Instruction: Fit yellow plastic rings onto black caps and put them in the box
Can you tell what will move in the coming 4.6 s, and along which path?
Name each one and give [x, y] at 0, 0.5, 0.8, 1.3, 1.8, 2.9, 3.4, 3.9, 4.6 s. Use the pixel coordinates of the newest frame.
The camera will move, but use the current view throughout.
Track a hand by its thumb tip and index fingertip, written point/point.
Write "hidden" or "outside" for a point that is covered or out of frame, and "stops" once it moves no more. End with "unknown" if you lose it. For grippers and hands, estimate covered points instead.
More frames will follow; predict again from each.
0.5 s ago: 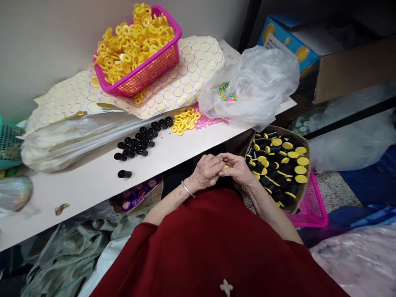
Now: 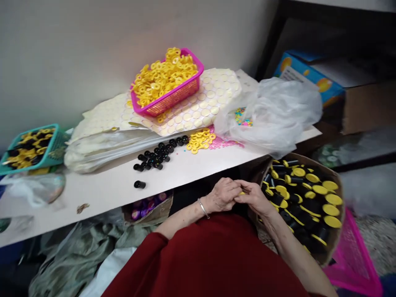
black cap with yellow ring: [241, 194] [292, 181] [285, 172] hidden hidden hidden hidden hidden hidden
black cap: hidden hidden [158, 158] [197, 161] [208, 161] [215, 161] stops
yellow plastic ring: hidden hidden hidden hidden hidden hidden hidden [210, 136] [222, 147]
left hand: [242, 199]/[242, 195] [169, 157]/[162, 157] [170, 158]/[165, 158] [198, 163]/[195, 157] [211, 164]/[208, 157] [217, 163]/[217, 160] [221, 165]/[218, 159] stops
right hand: [236, 196]/[233, 185] [282, 175]/[293, 174] [283, 166]/[291, 166] [244, 147]/[243, 147] [229, 153]/[229, 156] [215, 158]/[215, 161] [216, 142]/[214, 144] [213, 138]/[211, 133] [225, 149]/[224, 152]

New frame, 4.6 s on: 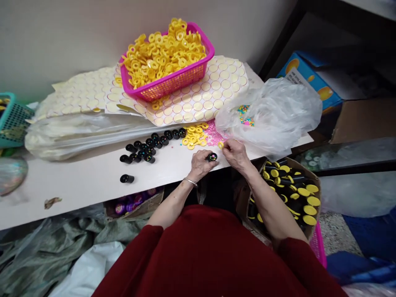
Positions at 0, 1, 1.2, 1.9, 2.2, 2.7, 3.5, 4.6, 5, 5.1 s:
yellow plastic ring: [222, 144] [226, 151] [231, 151] [225, 158] [214, 157] [213, 156] [214, 157] [214, 158] [211, 157] [212, 153]
left hand: [217, 162]/[214, 155] [217, 163]/[214, 155] [217, 163]/[214, 156] [217, 163]/[214, 158] [215, 161]/[214, 158] [208, 155]/[211, 153] [213, 151]/[215, 157] stops
right hand: [225, 147]/[223, 150] [228, 152]/[224, 152] [233, 149]/[230, 149] [222, 159]/[225, 158] [213, 160]/[212, 154] [211, 159]/[210, 155] [216, 151]/[212, 156] [213, 148]/[212, 153] stops

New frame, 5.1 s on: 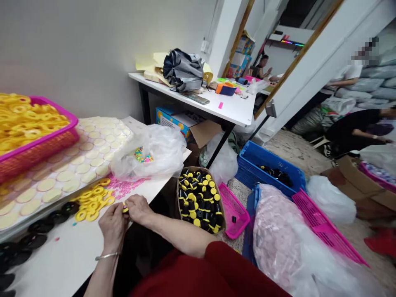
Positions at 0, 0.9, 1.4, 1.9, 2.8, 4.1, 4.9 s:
black cap: [126, 214] [149, 223] [173, 222] [183, 221] [205, 190] hidden hidden
yellow plastic ring: [126, 210] [149, 219] [173, 221] [183, 220] [204, 188] hidden hidden
left hand: [125, 206]/[125, 207] [157, 222]/[150, 212] [175, 223]/[176, 215] [186, 221]/[187, 216] [119, 199]/[117, 199] [25, 266]/[28, 262] [75, 212]/[67, 215]
right hand: [125, 206]/[124, 212] [160, 218]/[153, 212] [175, 222]/[169, 212] [182, 218]/[177, 213] [201, 187]/[204, 181] [151, 204]/[153, 202] [152, 185]/[150, 186]

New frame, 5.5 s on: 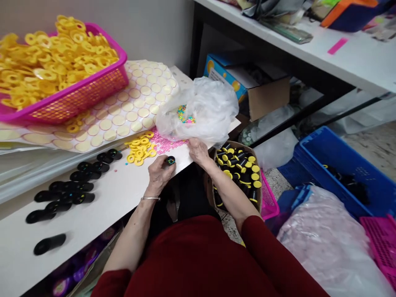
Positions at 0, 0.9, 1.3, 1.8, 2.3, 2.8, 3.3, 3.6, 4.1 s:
black cap: [170, 161] [175, 161] [174, 163] [173, 163] [174, 162] [173, 163] [175, 164] [168, 171] [168, 171]
left hand: [174, 163]/[171, 159] [180, 165]/[177, 160] [179, 164]/[176, 164] [176, 165]/[176, 163] [171, 162]/[176, 161] [178, 167]/[175, 158] [179, 167]/[177, 161] [174, 172]/[171, 166] [174, 174]/[168, 166]
right hand: [190, 144]/[188, 145] [193, 149]/[192, 152] [174, 161]/[174, 164] [174, 161]/[173, 164] [175, 160]/[173, 162] [191, 121]/[190, 123] [179, 124]/[179, 122] [153, 157]/[155, 156] [159, 146]/[162, 150]

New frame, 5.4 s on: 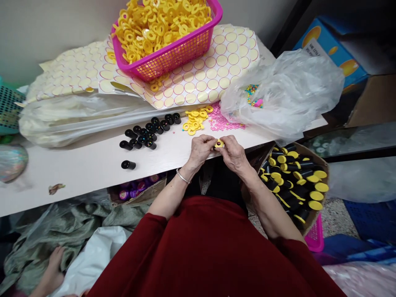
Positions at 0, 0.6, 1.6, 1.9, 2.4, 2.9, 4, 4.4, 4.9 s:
black cap: [217, 147] [216, 147] [215, 148] [215, 147] [218, 149] [235, 172] [270, 162] hidden hidden
yellow plastic ring: [219, 144] [218, 144] [216, 146] [216, 145] [219, 146] [237, 169] [267, 166] [274, 162] hidden
left hand: [218, 139]/[217, 141] [217, 139]/[215, 142] [217, 136]/[215, 141] [218, 134]/[214, 142] [224, 152]/[222, 149] [241, 182]/[243, 166] [232, 169]/[231, 158] [179, 137]/[179, 135] [154, 142]/[147, 138]
right hand: [218, 147]/[217, 141] [217, 147]/[216, 143] [217, 138]/[213, 143] [217, 137]/[214, 142] [224, 143]/[225, 144] [243, 156]/[232, 160] [258, 166]/[263, 160] [270, 161]/[274, 162] [227, 133]/[224, 134]

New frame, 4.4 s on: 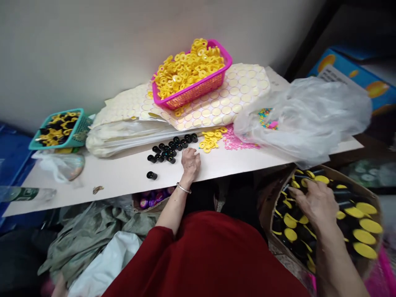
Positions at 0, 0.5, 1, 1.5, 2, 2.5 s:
black cap: hidden [167, 155] [201, 161] [213, 162] stops
left hand: [196, 153]/[197, 151] [175, 156]/[170, 152] [207, 162]/[197, 149] [218, 165]/[214, 161] [215, 165]/[215, 164] [216, 164]/[216, 164]
right hand: [291, 184]/[296, 185] [241, 152]/[239, 152] [237, 150]/[235, 151] [223, 154]/[222, 156] [215, 160]/[212, 162] [215, 160]/[215, 159]

